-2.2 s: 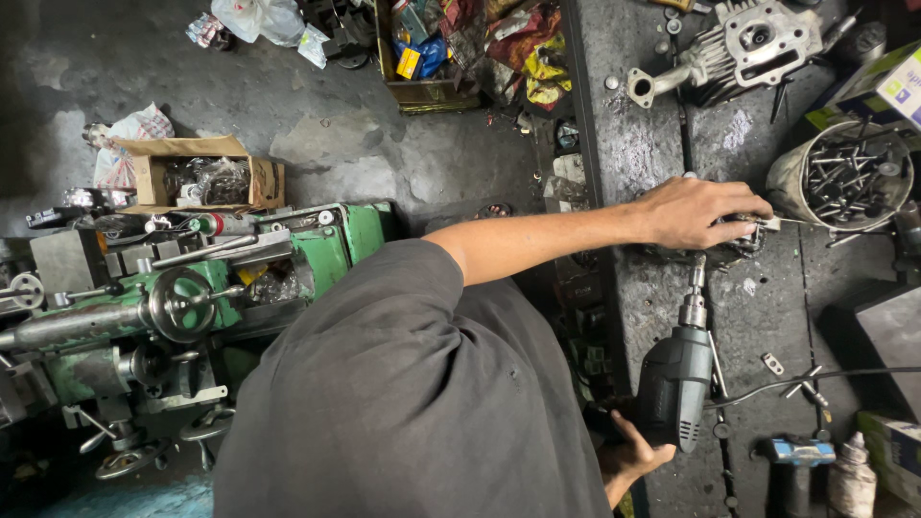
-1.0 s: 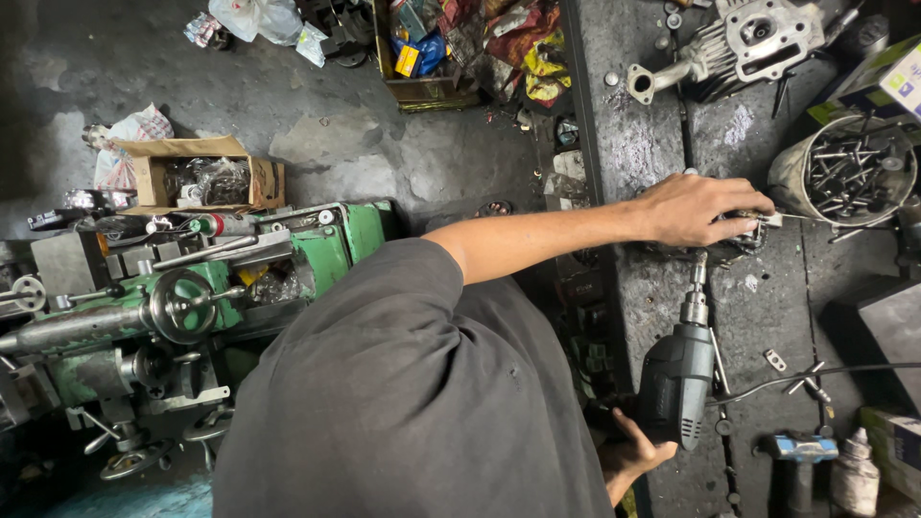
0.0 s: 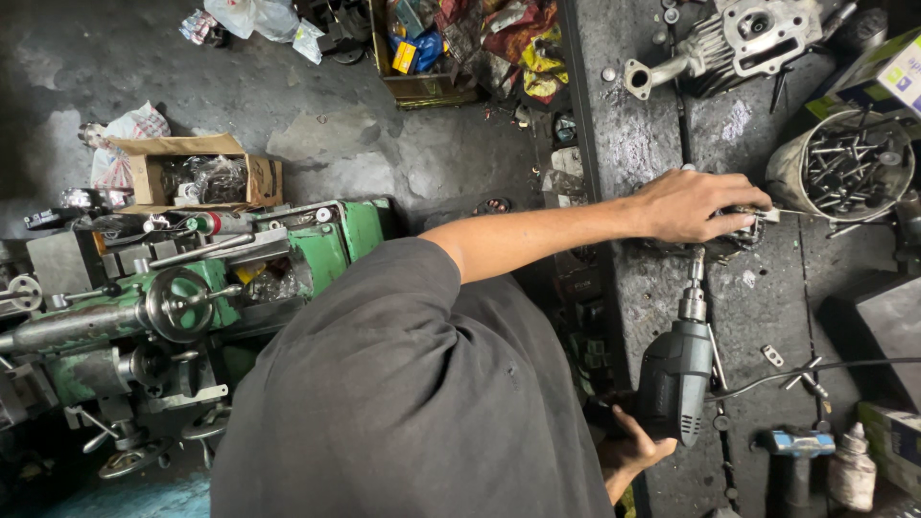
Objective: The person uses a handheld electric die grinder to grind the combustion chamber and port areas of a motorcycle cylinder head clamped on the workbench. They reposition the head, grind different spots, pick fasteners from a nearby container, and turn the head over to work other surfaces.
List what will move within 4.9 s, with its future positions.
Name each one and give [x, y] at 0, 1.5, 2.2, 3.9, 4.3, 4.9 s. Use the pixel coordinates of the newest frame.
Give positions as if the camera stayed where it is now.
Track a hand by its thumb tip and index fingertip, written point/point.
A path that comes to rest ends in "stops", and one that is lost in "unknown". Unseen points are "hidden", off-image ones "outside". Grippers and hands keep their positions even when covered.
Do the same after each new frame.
gray electric drill with grinding bit: [676, 371] [676, 372] [675, 372] [637, 398] [641, 380] [698, 386]
cylinder head with dark intake pipe: [715, 232] [715, 233] [716, 231] [696, 234] [702, 233] [710, 232]
left hand: [747, 221]/[765, 204] [749, 221]/[766, 206] [747, 221]/[765, 205] [725, 214]/[715, 203] unknown
right hand: [620, 410]/[634, 409] [616, 409]/[635, 401] [616, 411]/[628, 403] [587, 443]/[618, 421] [596, 430]/[642, 416] [675, 459]/[723, 422]

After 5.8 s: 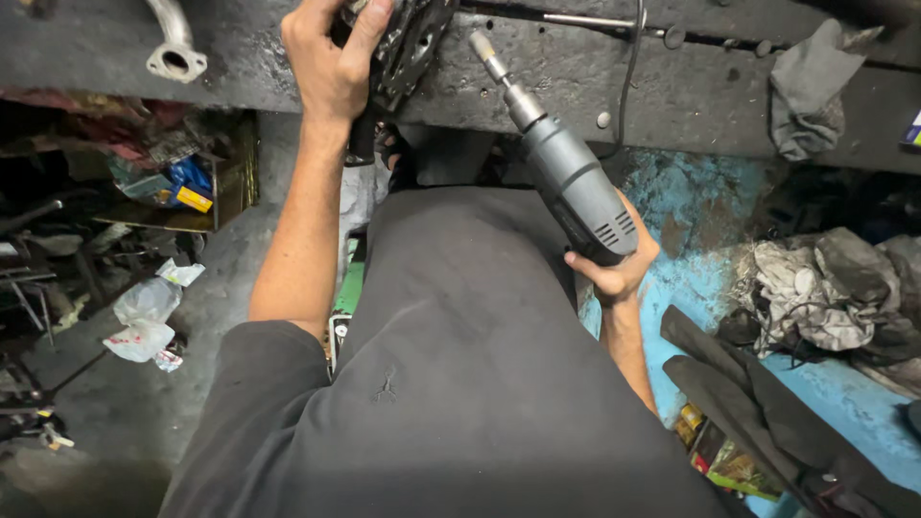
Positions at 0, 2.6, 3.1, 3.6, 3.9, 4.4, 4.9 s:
gray electric drill with grinding bit: [573, 184] [525, 95] [607, 132] [629, 146] [654, 139] [615, 156] [579, 156]
cylinder head with dark intake pipe: [403, 43] [398, 44] [380, 19] outside [439, 55] [414, 57] [425, 68]
left hand: [383, 1]/outside outside [420, 104]/[325, 73] [399, 73]/[384, 97] [405, 104]/[395, 121] [228, 55]/[255, 29] [246, 34]/[308, 39]
right hand: [569, 252]/[605, 188] [543, 171]/[577, 84] [599, 217]/[642, 141] [618, 228]/[656, 166] [637, 224]/[658, 187] [621, 241]/[644, 181] [624, 256]/[629, 137]

